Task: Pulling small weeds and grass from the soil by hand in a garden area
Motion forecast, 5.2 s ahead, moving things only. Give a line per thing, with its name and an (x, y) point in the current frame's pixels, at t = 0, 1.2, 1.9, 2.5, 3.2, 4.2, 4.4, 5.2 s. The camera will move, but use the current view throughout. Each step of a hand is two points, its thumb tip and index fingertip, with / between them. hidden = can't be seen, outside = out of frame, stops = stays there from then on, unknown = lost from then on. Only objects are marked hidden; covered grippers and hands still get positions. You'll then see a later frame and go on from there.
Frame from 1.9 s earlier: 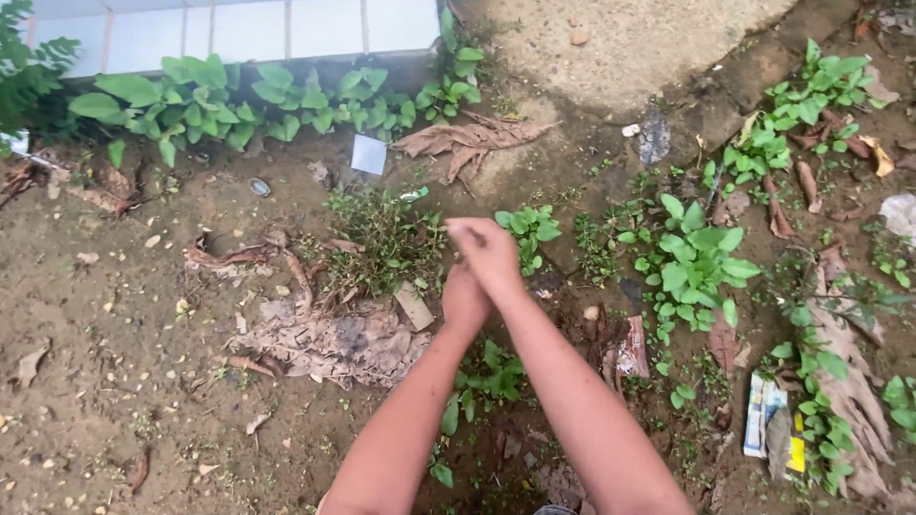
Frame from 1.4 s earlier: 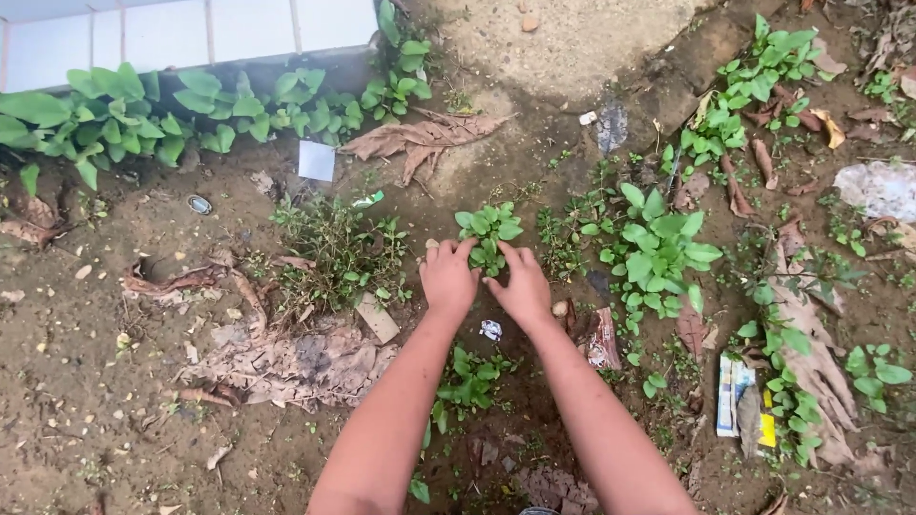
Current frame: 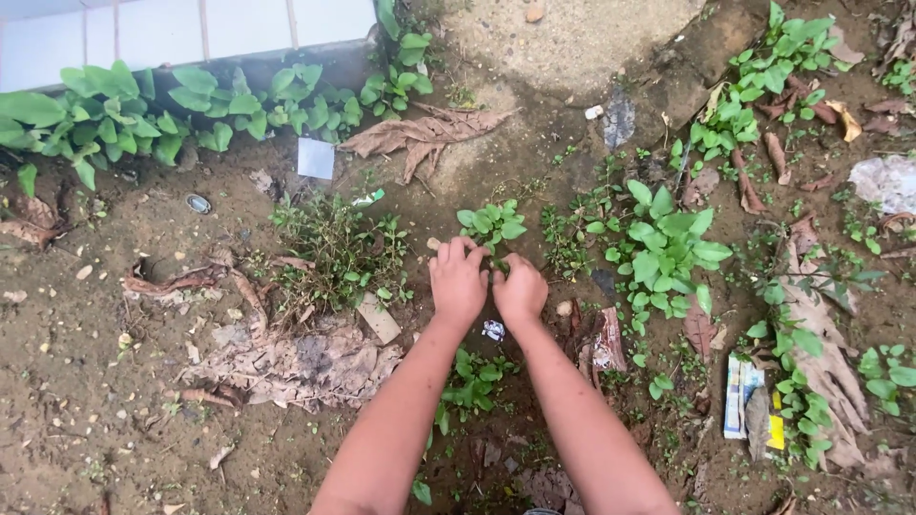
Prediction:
small broad-leaved seedling: (497, 263) (506, 264) (505, 267) (501, 263) (505, 261) (494, 285) stops
left hand: (483, 275)/(485, 259) (495, 264)/(492, 265) (501, 268)/(498, 270) (498, 269)/(494, 268) (503, 267)/(498, 266) (329, 262)/(322, 253) (318, 270)/(308, 263) (492, 300)/(490, 277)
right hand: (498, 274)/(500, 271) (494, 269)/(501, 274) (503, 276)/(507, 276) (503, 276)/(506, 276) (505, 273)/(510, 276) (366, 269)/(360, 254) (344, 281)/(344, 258) (519, 291)/(517, 276)

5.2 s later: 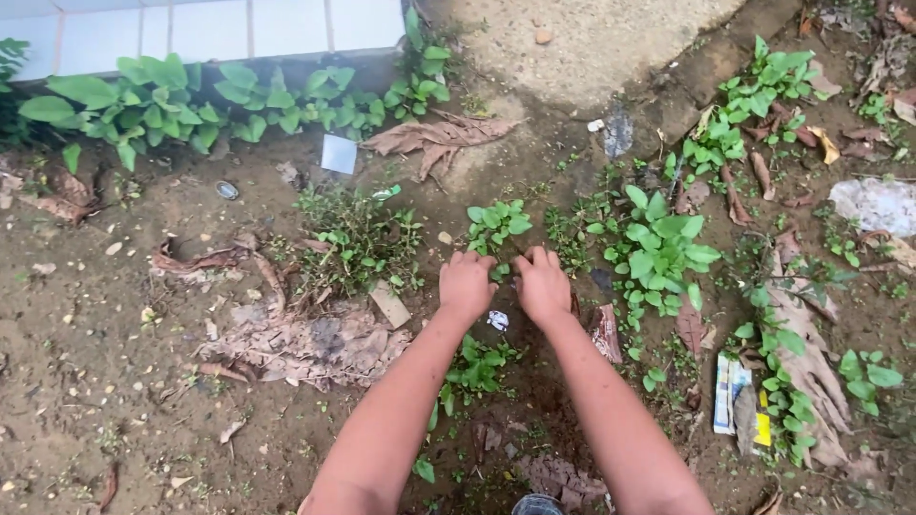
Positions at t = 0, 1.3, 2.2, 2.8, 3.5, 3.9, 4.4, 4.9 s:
small broad-leaved seedling: (499, 272) (540, 277) (556, 289) (475, 268) hidden hidden hidden hidden
left hand: (494, 288)/(493, 267) (501, 280)/(503, 265) (489, 261)/(483, 260) (427, 236)/(425, 231) (498, 342)/(495, 334) (499, 341)/(500, 336) (525, 355)/(520, 344) (530, 343)/(524, 342)
right hand: (520, 282)/(518, 268) (522, 277)/(524, 275) (533, 291)/(533, 287) (454, 268)/(455, 262) (509, 373)/(505, 348) (510, 362)/(510, 356) (526, 346)/(529, 333) (533, 336)/(533, 326)

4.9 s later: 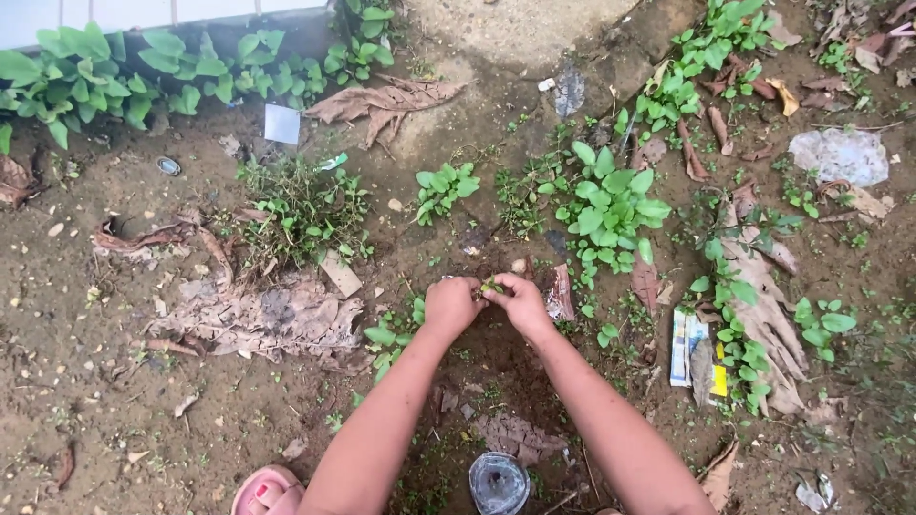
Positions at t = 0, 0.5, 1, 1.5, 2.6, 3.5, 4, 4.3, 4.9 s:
tiny green weed sprig: (491, 286) (500, 258) (495, 295) (492, 285) hidden hidden hidden hidden hidden
left hand: (484, 302)/(478, 301) (481, 302)/(481, 299) (482, 297)/(484, 295) (478, 287)/(480, 285) (427, 266)/(429, 256) (476, 301)/(472, 304) (475, 296)/(472, 296) (432, 249)/(432, 252) (417, 269)/(416, 259)
right hand: (482, 292)/(482, 283) (487, 261)/(487, 255) (486, 316)/(494, 310) (475, 296)/(486, 301) (474, 324)/(471, 305) (486, 301)/(486, 302) (485, 299)/(483, 292) (455, 265)/(454, 235) (441, 265)/(443, 259)

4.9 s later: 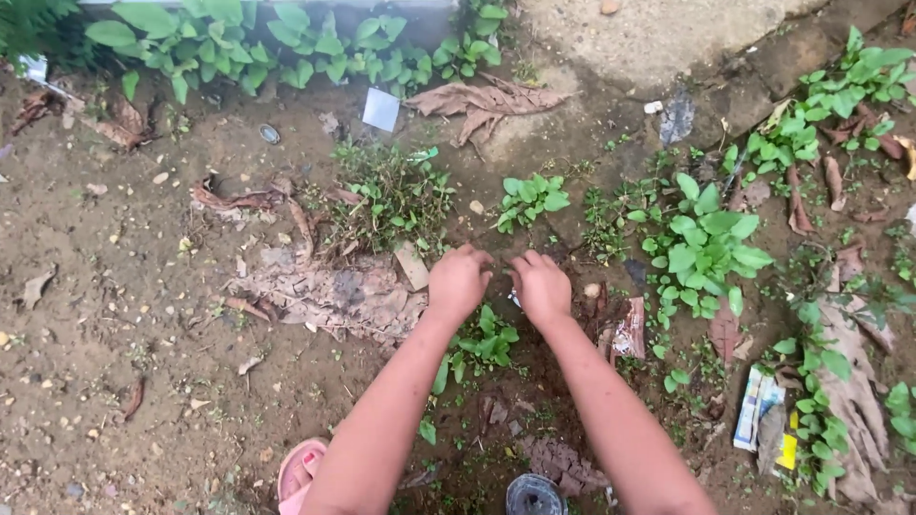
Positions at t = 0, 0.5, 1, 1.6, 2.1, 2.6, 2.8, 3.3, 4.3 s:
left hand: (489, 276)/(489, 266) (487, 274)/(489, 266) (459, 283)/(467, 277) (466, 291)/(464, 286) (466, 292)/(461, 288) (465, 288)/(460, 286) (459, 249)/(454, 249) (453, 250)/(460, 243) (493, 282)/(492, 277)
right hand: (512, 276)/(515, 270) (508, 270)/(512, 268) (468, 232)/(472, 185) (483, 274)/(483, 274) (493, 245)/(494, 246) (491, 265)/(484, 252) (495, 274)/(490, 262) (493, 264)/(497, 263) (510, 318)/(517, 304)

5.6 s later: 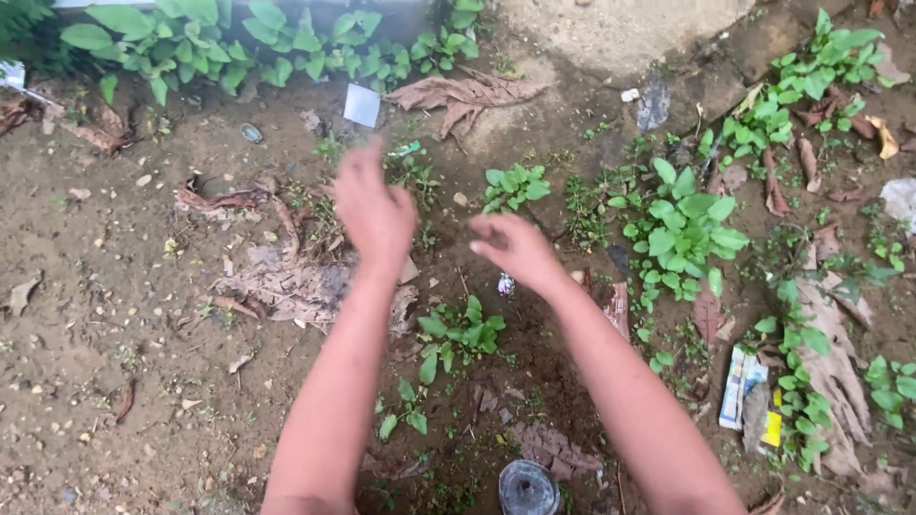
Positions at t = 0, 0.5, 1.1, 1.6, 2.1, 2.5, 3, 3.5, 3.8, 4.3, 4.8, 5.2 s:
single green leaf: hidden hidden hidden hidden hidden hidden hidden hidden hidden (492, 327) (500, 273) (466, 209)
left hand: (384, 189)/(381, 140) (512, 299)/(498, 298) (530, 312)/(526, 312) (537, 302)/(537, 300) (422, 220)/(413, 213) (458, 282)/(455, 268) (470, 350)/(473, 338) (479, 334)/(474, 333) (475, 336)/(471, 334) (472, 337)/(468, 337) (473, 282)/(474, 282) (406, 206)/(409, 181)
right hand: (467, 249)/(466, 227) (517, 318)/(525, 318) (532, 311)/(538, 313) (542, 291)/(540, 293) (452, 229)/(449, 199) (496, 381)/(471, 323) (486, 331)/(485, 325) (500, 334)/(493, 328) (500, 334)/(492, 329) (499, 332)/(491, 328) (481, 273)/(469, 266) (436, 209)/(433, 197)

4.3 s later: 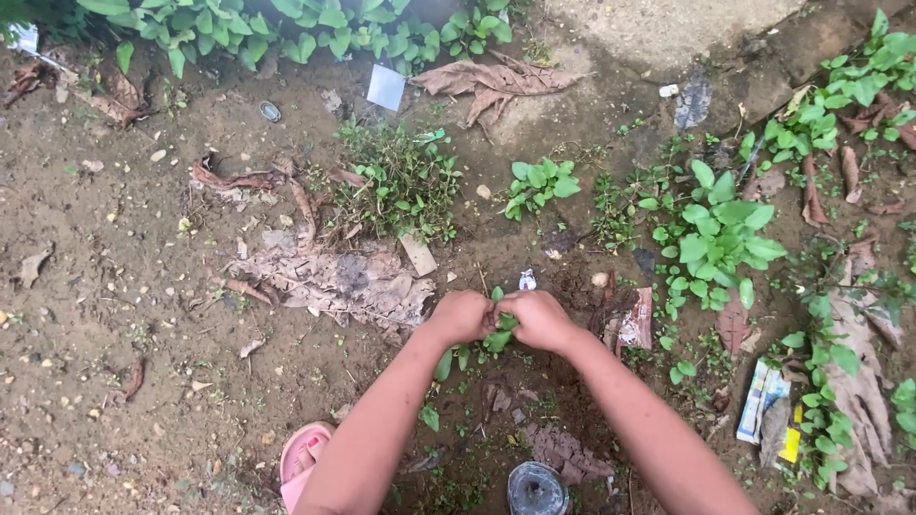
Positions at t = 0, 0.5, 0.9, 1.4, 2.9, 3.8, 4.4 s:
bunch of pulled weeds and grass: (396, 183) (396, 183) (396, 183) (396, 183) (455, 174) (450, 149) (607, 142)
single green leaf: (507, 320) (522, 267) (491, 198) (472, 130) stops
left hand: (488, 331)/(483, 330) (498, 278)/(499, 277) (435, 195)/(440, 167) (371, 135)/(322, 140) (462, 176)/(404, 147) (451, 152)/(431, 156) (621, 169)/(571, 134)
right hand: (518, 328)/(509, 324) (508, 269)/(495, 261) (465, 200)/(464, 186) (381, 180)/(454, 144) (454, 191)/(466, 185) (438, 142)/(455, 150) (589, 139)/(580, 144)

